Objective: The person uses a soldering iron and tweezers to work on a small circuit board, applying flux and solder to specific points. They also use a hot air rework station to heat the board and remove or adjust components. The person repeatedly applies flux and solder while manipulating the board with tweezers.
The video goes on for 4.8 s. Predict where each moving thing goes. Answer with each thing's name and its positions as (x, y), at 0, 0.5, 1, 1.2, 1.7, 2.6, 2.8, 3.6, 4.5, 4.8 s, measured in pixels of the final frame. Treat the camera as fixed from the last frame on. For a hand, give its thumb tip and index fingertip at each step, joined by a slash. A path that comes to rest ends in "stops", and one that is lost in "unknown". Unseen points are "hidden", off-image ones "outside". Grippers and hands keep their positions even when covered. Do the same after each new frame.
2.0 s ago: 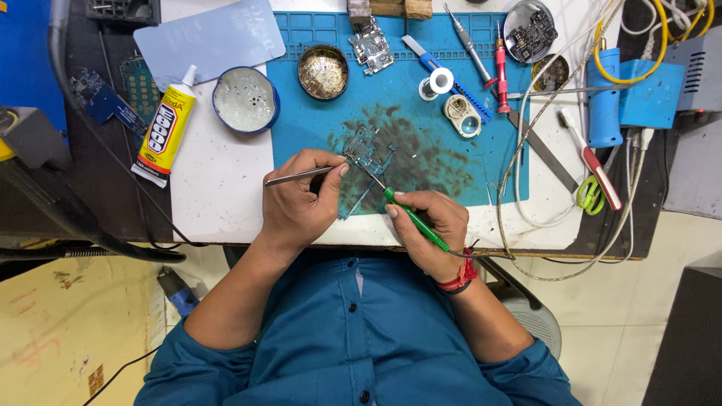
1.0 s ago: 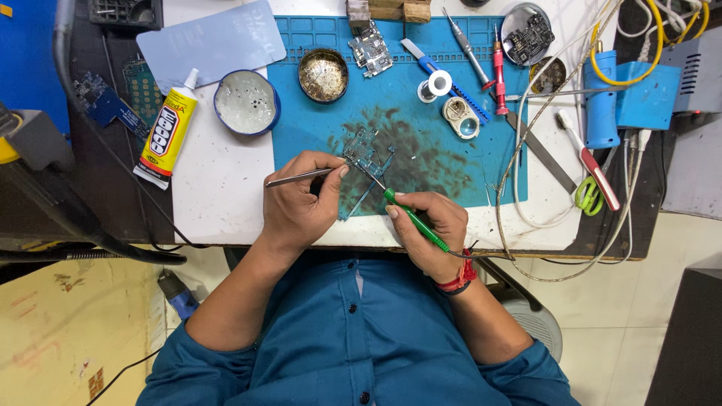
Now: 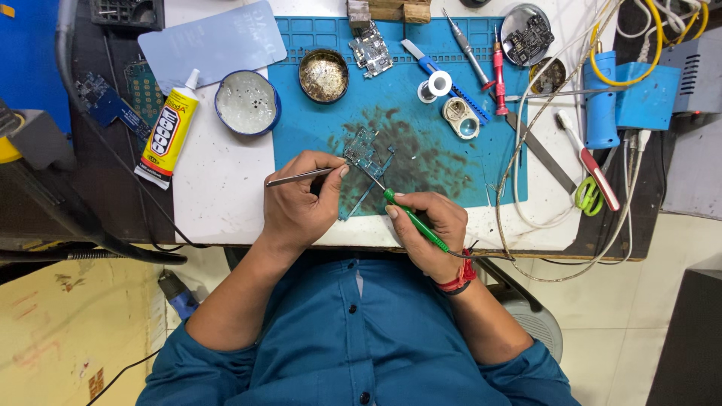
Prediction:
green-handled soldering iron: (410, 214) (409, 213) (409, 213) (409, 213) (409, 214) (413, 212) (411, 212) (410, 215) (469, 259) (717, 203)
metal tweezers: (307, 175) (306, 175) (306, 174) (306, 175) (305, 175) (304, 174) (306, 174) (304, 174) (289, 170) (313, 206)
left hand: (343, 168)/(338, 164) (343, 168)/(338, 165) (343, 167)/(338, 164) (342, 166)/(337, 163) (342, 166)/(337, 165) (341, 165)/(336, 162) (343, 165)/(336, 162) (341, 165)/(336, 162) (331, 162)/(323, 155) (352, 200)/(350, 188)
right hand: (392, 208)/(397, 198) (393, 208)/(398, 198) (392, 208)/(397, 198) (393, 207)/(398, 197) (392, 207)/(397, 196) (393, 204)/(400, 193) (393, 205)/(397, 194) (392, 207)/(397, 196) (440, 235)/(441, 227) (687, 195)/(705, 183)

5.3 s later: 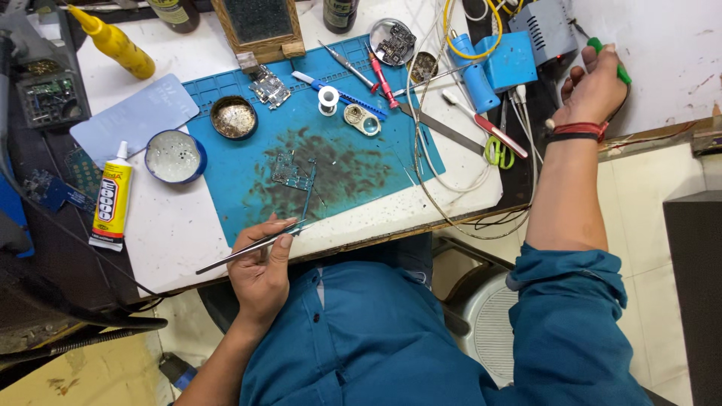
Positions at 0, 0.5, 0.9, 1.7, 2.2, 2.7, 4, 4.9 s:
green-handled soldering iron: (607, 59) (597, 42) stops
metal tweezers: (250, 248) (252, 248) (249, 255) (318, 180) (291, 158) (301, 165) (236, 260) (313, 179)
small blue circuit board with thin arm: (296, 174) (296, 174) (296, 174) (292, 175) (281, 176) (301, 172) (301, 172) (287, 182)
black and yellow hot air gun: outside outside outside outside outside outside (220, 246) (178, 236)
left hand: (290, 231)/(284, 222) (291, 234)/(285, 223) (287, 236)/(279, 228) (308, 246)/(297, 219) (201, 263)/(183, 253) (52, 279)/(43, 285) (231, 298)/(195, 236) (185, 218)/(187, 219)
right hand: (617, 44)/(597, 44) (617, 19)/(580, 34) (496, 123)/(466, 119) (296, 201)/(301, 184) (296, 174)/(277, 164) (293, 178)/(280, 172) (232, 292)/(213, 276) (300, 207)/(297, 178)

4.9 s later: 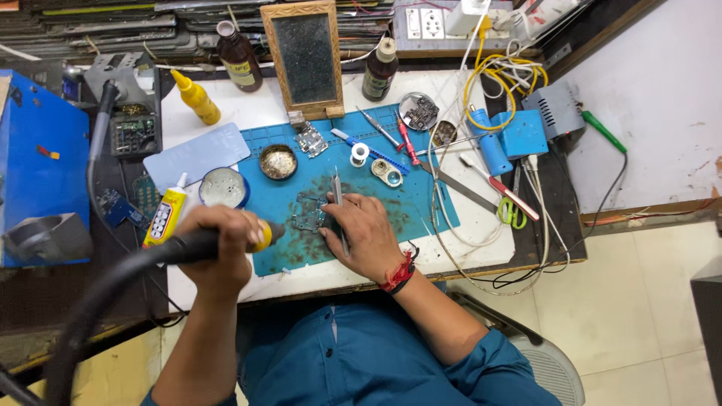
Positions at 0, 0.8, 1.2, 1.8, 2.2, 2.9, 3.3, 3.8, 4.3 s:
metal tweezers: (340, 210) (336, 211) (334, 213) (358, 212) (358, 237) stops
black and yellow hot air gun: (239, 238) (229, 178) (240, 183) (245, 187) (242, 189) (247, 188) stops
left hand: (239, 227)/(237, 230) (217, 139)/(216, 155) (247, 151)/(243, 166) (256, 154)/(251, 170) (256, 157)/(251, 173) (264, 156)/(257, 174) stops
right hand: (325, 234)/(326, 207) (319, 233)/(318, 205) (314, 232)/(316, 205) (350, 218)/(352, 195) (344, 243)/(344, 227) (339, 242)/(339, 230) stops

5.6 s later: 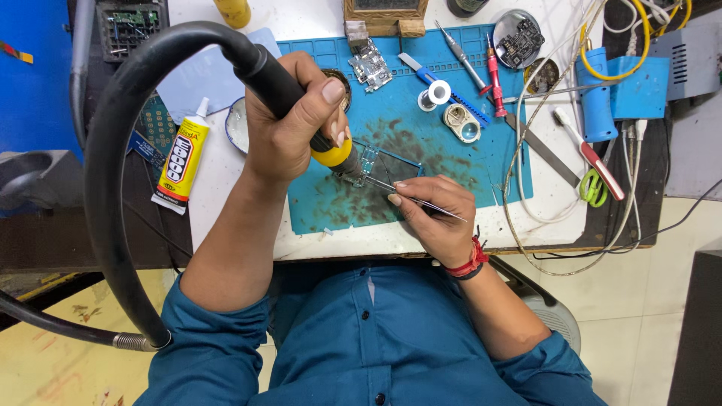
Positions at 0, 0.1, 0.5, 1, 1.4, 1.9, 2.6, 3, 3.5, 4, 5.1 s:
metal tweezers: (416, 198) (416, 199) (416, 199) (415, 198) (415, 198) (414, 197) (414, 196) (415, 195) (421, 193) (439, 176) (441, 185)
black and yellow hot air gun: (317, 134) (317, 134) (317, 134) (317, 134) (317, 133) (314, 132) (311, 131) (308, 129) (306, 129) (306, 127) outside
right hand: (394, 201)/(398, 188) (394, 201)/(398, 188) (395, 200)/(399, 188) (394, 202)/(398, 188) (393, 201)/(398, 187) (393, 201)/(397, 187) (393, 200)/(396, 186) (395, 198)/(399, 184) (401, 193)/(405, 182) (419, 173)/(427, 159) (425, 183)/(432, 170)

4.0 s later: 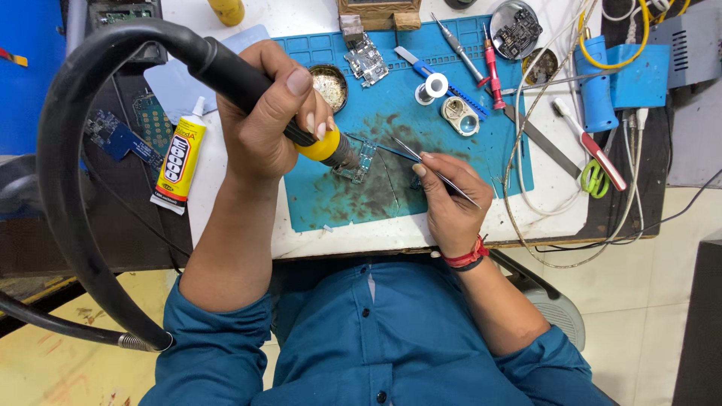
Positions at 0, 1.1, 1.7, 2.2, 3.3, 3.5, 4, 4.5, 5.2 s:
metal tweezers: (438, 174) (440, 183) (441, 189) (442, 189) (426, 220) (419, 219) (417, 214) stops
black and yellow hot air gun: (299, 127) outside (31, 192) (44, 206) stops
round blue tin of white flux paste: (237, 129) (237, 129) (237, 129) (237, 129) (351, 210) stops
left hand: (299, 75)/(290, 105) outside/(31, 294) (26, 271)/(83, 226) (288, 180)/(224, 148) (369, 213)/(325, 179) (373, 215)/(328, 180) (376, 220)/(331, 181) stops
right hand: (417, 171)/(425, 157) (423, 181)/(431, 168) (421, 186)/(430, 171) (423, 189)/(433, 170) (408, 213)/(417, 209) (400, 213)/(408, 208) (397, 211)/(402, 203) stops

